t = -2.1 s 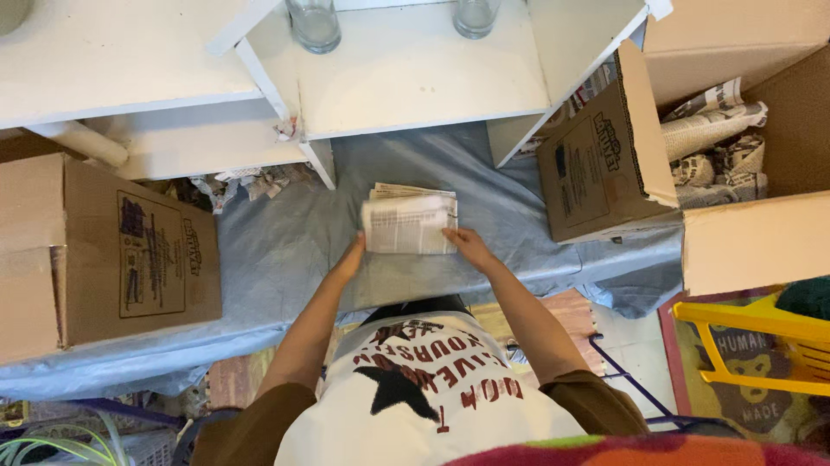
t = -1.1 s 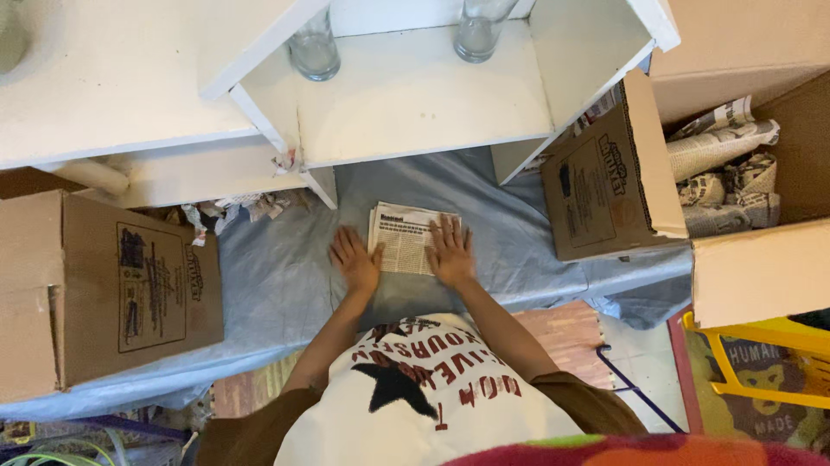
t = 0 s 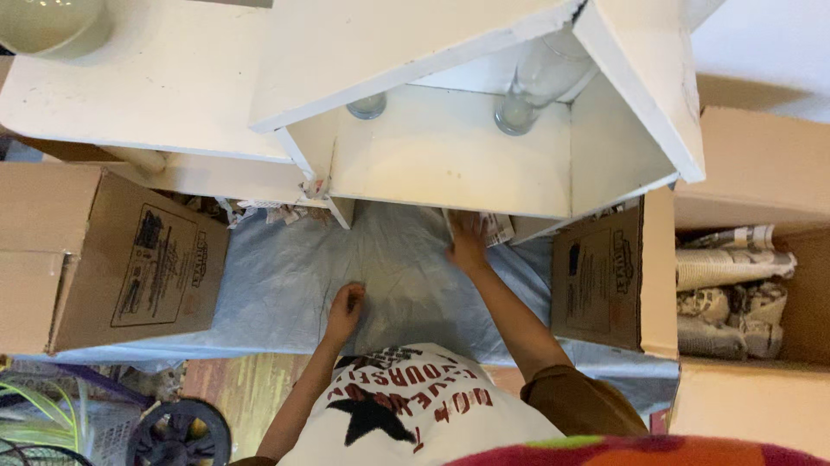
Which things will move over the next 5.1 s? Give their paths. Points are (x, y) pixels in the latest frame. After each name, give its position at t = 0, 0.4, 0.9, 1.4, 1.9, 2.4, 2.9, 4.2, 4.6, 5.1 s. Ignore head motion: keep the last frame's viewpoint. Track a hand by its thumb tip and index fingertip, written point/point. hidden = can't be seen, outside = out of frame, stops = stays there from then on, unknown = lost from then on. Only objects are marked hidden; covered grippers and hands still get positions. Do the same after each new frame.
folded newspaper stack: (480, 225) (472, 223) (488, 229) (407, 222) stops
large bundle of crumpled newspaper: (259, 212) (259, 212) (259, 212) (301, 220) (309, 227) (334, 253) (343, 286) (370, 294) (377, 298) (363, 292)
left hand: (363, 294)/(362, 282) (355, 293)/(356, 285) (348, 279)/(342, 261) (294, 183)/(270, 175) (321, 189)/(305, 185) (407, 281)/(395, 261) (346, 276)/(342, 257) (310, 147)/(289, 145) (318, 172)/(295, 173) (364, 294)/(355, 280)
right hand: (443, 247)/(446, 202) (434, 220)/(455, 188) (464, 213)/(489, 191) (378, 264)/(378, 246) (365, 186)/(387, 173) (369, 268)/(398, 250) (393, 297)/(410, 259) (388, 315)/(404, 282) (399, 329)/(409, 288) (404, 341)/(407, 307)

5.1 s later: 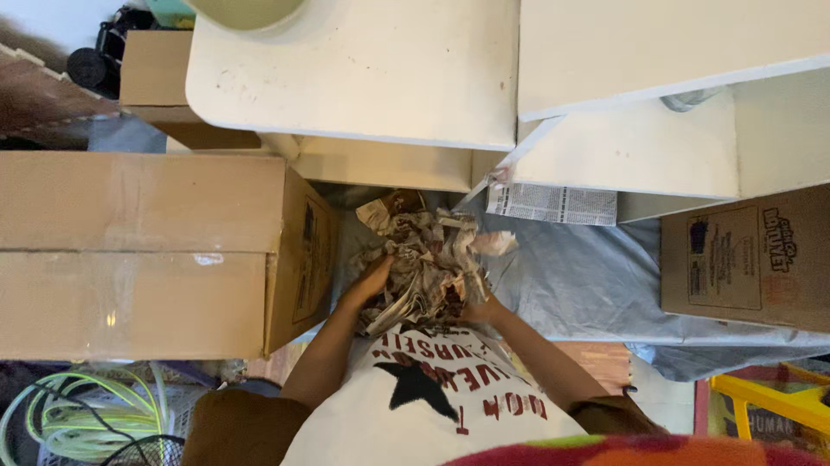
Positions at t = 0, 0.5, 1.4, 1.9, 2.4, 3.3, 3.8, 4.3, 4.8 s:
large bundle of crumpled newspaper: (425, 269) (418, 260) (422, 283) (424, 287) (409, 281) (409, 277) (376, 310) (306, 365) (305, 448)
left hand: (405, 269)/(391, 256) (414, 218)/(396, 183) (428, 235)/(424, 247) (420, 284)/(414, 252) (408, 312)/(412, 282) (403, 289)/(384, 247) (387, 338)/(336, 320) (316, 388)/(269, 403) (324, 454)/outside
right hand: (447, 314)/(445, 281) (430, 290)/(447, 243) (454, 309)/(462, 263) (444, 288)/(445, 252) (424, 294)/(439, 245) (421, 266)/(403, 234) (392, 289)/(361, 278) (304, 338)/(279, 338) (285, 447)/(276, 461)

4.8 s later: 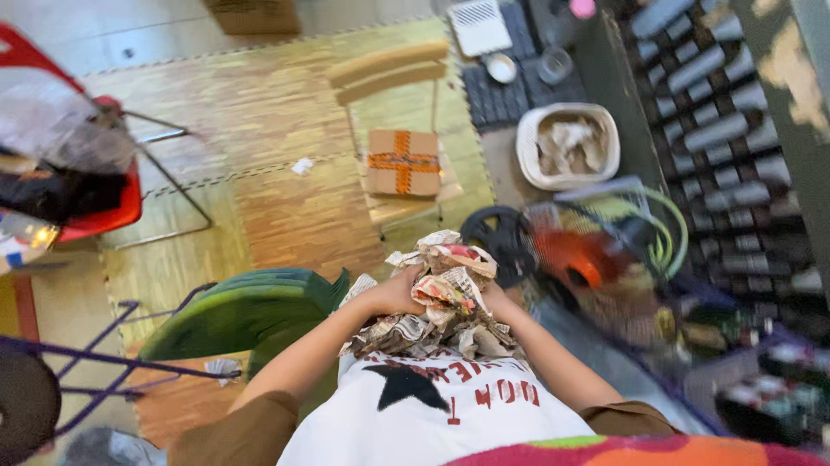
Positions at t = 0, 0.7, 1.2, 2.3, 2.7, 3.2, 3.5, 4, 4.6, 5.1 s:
large bundle of crumpled newspaper: (438, 300) (425, 226) (380, 180) outside outside outside outside outside outside hidden
left hand: (422, 312)/(420, 265) (412, 229)/(404, 189) (365, 185)/(368, 148) outside outside (283, 9)/(283, 3) (285, 4)/outside outside (322, 85)/(332, 93) (350, 257)/(354, 270)
right hand: (455, 298)/(457, 273) (441, 215)/(432, 198) (389, 175)/(394, 166) outside outside (291, 11)/outside (279, 4)/outside (285, 25)/(299, 14) (286, 186)/(303, 193) (250, 339)/(256, 356)

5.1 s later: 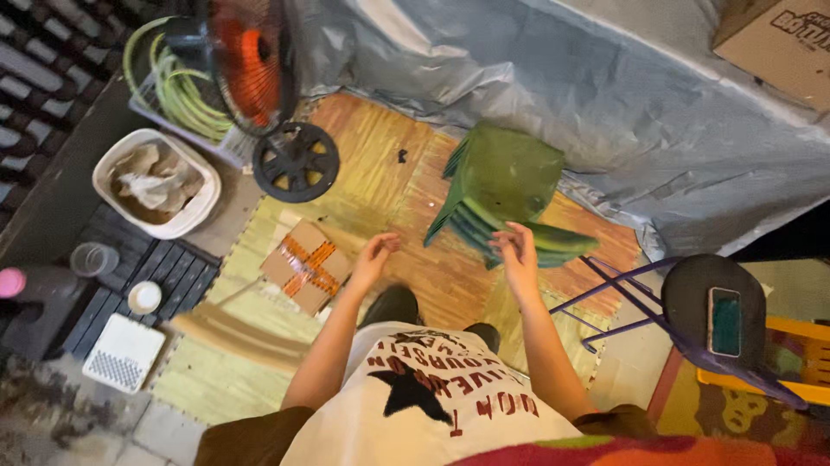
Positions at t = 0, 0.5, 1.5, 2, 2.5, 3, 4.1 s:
left hand: (393, 243)/(398, 232) (430, 109)/(434, 95) outside outside outside (519, 10)/outside (509, 17)/outside
right hand: (504, 241)/(509, 227) (516, 141)/(523, 126) outside outside outside outside outside/(517, 7)

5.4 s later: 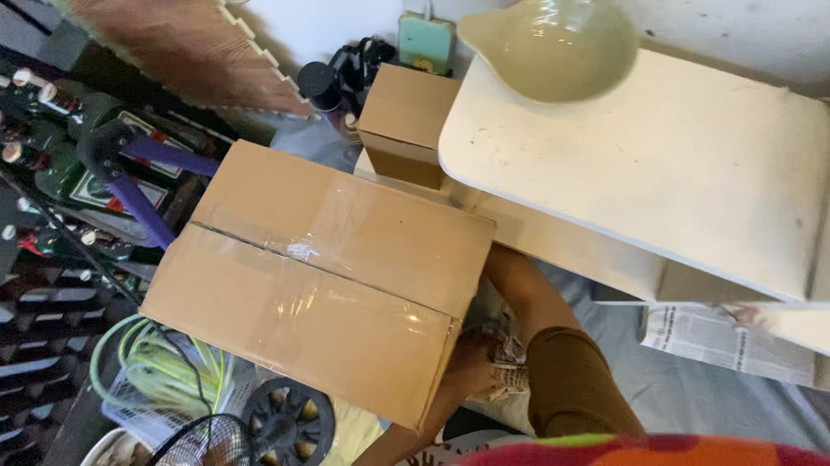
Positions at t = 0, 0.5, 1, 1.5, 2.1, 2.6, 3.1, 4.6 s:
small wad of crumpled newspaper: (503, 356) (510, 340) (517, 351) (564, 409) outside outside outside outside
left hand: (496, 383)/(486, 338) (510, 368)/(487, 327) (507, 356)/(511, 324) (534, 375)/(528, 337) outside outside outside outside
right hand: (441, 192)/(445, 181) (503, 289)/(493, 272) (553, 319)/(553, 306) (573, 381)/(577, 364) outside outside outside outside

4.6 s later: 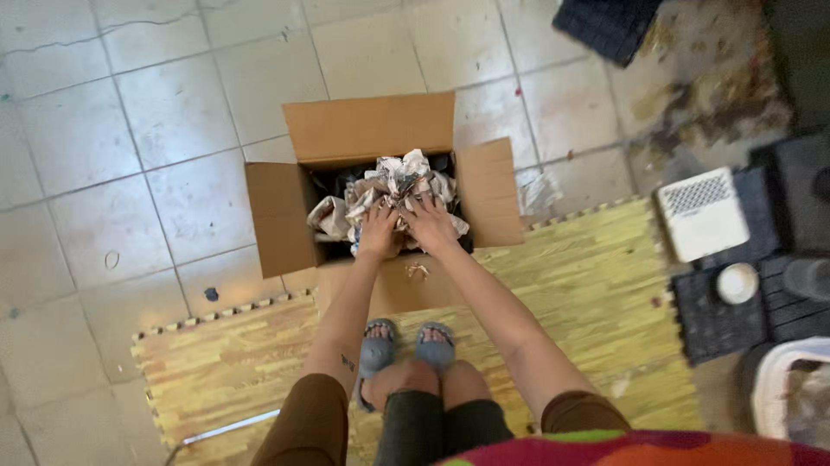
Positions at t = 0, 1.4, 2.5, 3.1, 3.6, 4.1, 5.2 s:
left hand: (404, 230)/(405, 196) outside outside outside outside outside outside
right hand: (405, 227)/(396, 201) outside outside outside outside outside outside

